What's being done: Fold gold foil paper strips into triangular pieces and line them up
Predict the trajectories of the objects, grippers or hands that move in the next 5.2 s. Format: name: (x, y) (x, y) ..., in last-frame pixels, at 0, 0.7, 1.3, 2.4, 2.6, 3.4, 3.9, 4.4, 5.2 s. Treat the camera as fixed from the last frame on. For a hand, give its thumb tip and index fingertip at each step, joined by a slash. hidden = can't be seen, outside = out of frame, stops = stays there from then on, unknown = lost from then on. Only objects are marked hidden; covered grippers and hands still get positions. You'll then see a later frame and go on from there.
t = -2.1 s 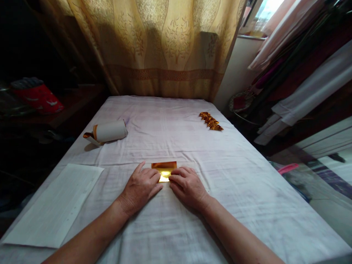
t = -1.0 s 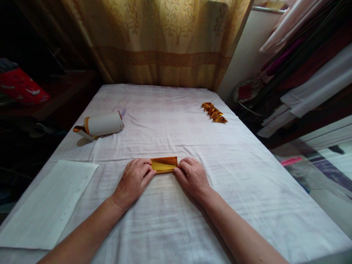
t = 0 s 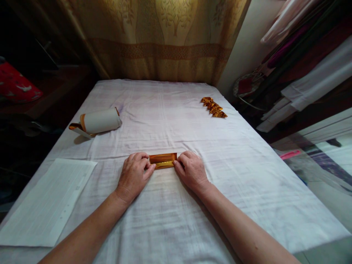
left hand: (152, 164)/(149, 170) (153, 164)/(149, 170) (152, 164)/(150, 165) (167, 182)/(168, 169) (167, 181)/(168, 169) (166, 181)/(168, 169) (170, 182)/(170, 168) (152, 185)/(154, 171) (152, 183)/(156, 171)
right hand: (176, 160)/(178, 165) (176, 161)/(179, 165) (175, 161)/(174, 163) (175, 162)/(174, 163) (175, 162)/(174, 163) (175, 163)/(174, 163) (177, 162)/(174, 163) (177, 163)/(174, 163) (172, 182)/(168, 165)

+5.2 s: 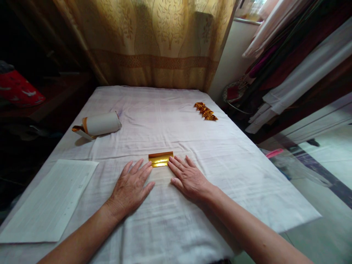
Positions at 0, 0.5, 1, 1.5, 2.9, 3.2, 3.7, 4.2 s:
gold foil paper sheet with white backing: (161, 159) (161, 159) (161, 160) (169, 146) (163, 155) (161, 163) stops
left hand: (151, 180)/(154, 169) (153, 168)/(152, 169) (151, 166)/(148, 169) (158, 169)/(162, 163) (152, 167)/(161, 164) (151, 171)/(158, 170) (155, 173)/(154, 174) (155, 168)/(148, 174)
right hand: (170, 179)/(165, 164) (177, 162)/(174, 153) (174, 162)/(172, 159) (179, 152)/(177, 153) (171, 162)/(165, 160) (169, 169)/(164, 168) (171, 168)/(168, 168) (171, 163)/(173, 165)

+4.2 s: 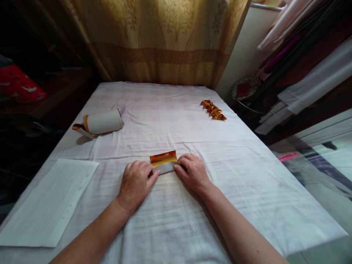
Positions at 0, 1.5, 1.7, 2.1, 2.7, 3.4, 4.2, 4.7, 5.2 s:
gold foil paper sheet with white backing: (163, 162) (164, 161) (164, 161) (164, 162) (164, 161) (164, 166) (171, 172) (171, 172) (170, 169)
left hand: (158, 170)/(151, 177) (160, 171)/(162, 170) (163, 173)/(171, 172) (148, 177)/(160, 175) (160, 173)/(157, 166) (159, 171)/(157, 168) (169, 187)/(172, 170) (168, 186)/(169, 169) (163, 177)/(164, 178)
right hand: (175, 165)/(177, 168) (177, 165)/(177, 166) (179, 165)/(177, 165) (179, 165)/(177, 165) (178, 166)/(176, 157) (180, 167)/(176, 166) (181, 162)/(180, 160) (185, 177)/(176, 170) (178, 172)/(175, 174)

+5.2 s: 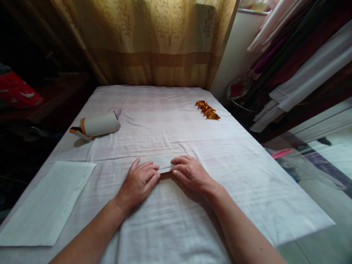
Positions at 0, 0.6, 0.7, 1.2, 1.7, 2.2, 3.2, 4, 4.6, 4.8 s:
left hand: (158, 176)/(160, 177) (158, 174)/(161, 169) (158, 175)/(162, 169) (157, 175)/(162, 169) (156, 179)/(162, 171) (158, 183)/(162, 171) (163, 188)/(164, 174) (148, 178)/(152, 177) (159, 179)/(160, 174) (160, 177)/(158, 175)
right hand: (173, 171)/(170, 173) (173, 164)/(171, 166) (173, 164)/(171, 166) (173, 164)/(171, 164) (172, 165)/(171, 167) (172, 165)/(171, 167) (174, 166)/(169, 166) (176, 165)/(171, 165) (162, 175)/(160, 173) (162, 174)/(160, 172)

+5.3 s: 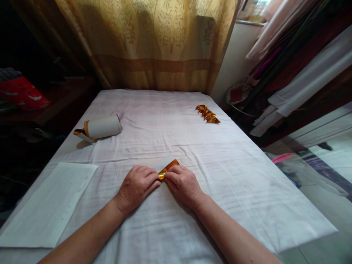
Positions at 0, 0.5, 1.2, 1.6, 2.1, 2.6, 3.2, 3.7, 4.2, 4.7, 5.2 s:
gold foil paper sheet with white backing: (165, 172) (165, 169) (164, 170) (164, 171) (166, 171) (169, 171) (159, 171) (158, 170) stops
left hand: (161, 181)/(159, 179) (158, 175)/(155, 177) (158, 173)/(155, 176) (158, 173)/(155, 174) (157, 174)/(162, 174) (165, 175)/(162, 177) (148, 172)/(152, 172) (149, 171)/(148, 175) (154, 187)/(161, 178) stops
right hand: (164, 177)/(164, 180) (164, 174)/(165, 177) (163, 174)/(164, 176) (162, 175)/(165, 177) (168, 175)/(165, 176) (178, 170)/(170, 169) (168, 175)/(166, 175) (165, 175)/(162, 171) (164, 179)/(164, 179) (166, 173)/(165, 175) (166, 169)/(166, 173)

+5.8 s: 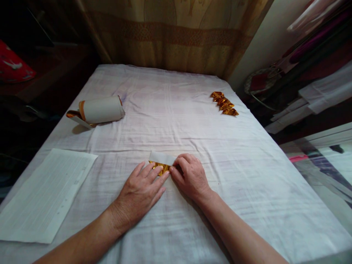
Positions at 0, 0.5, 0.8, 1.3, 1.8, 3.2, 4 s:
gold foil paper sheet with white backing: (162, 166) (162, 166) (162, 166) (162, 165) (162, 169) (163, 174) (163, 170)
left hand: (163, 186)/(169, 173) (163, 186)/(168, 174) (163, 184)/(168, 174) (163, 183)/(169, 173) (154, 175)/(158, 169) (158, 177)/(157, 178) (156, 171)/(156, 167)
right hand: (171, 166)/(173, 168) (175, 164)/(173, 165) (171, 166)/(172, 166) (171, 161)/(172, 164) (170, 175)/(167, 169) (171, 172)/(171, 177) (172, 168)/(173, 170)

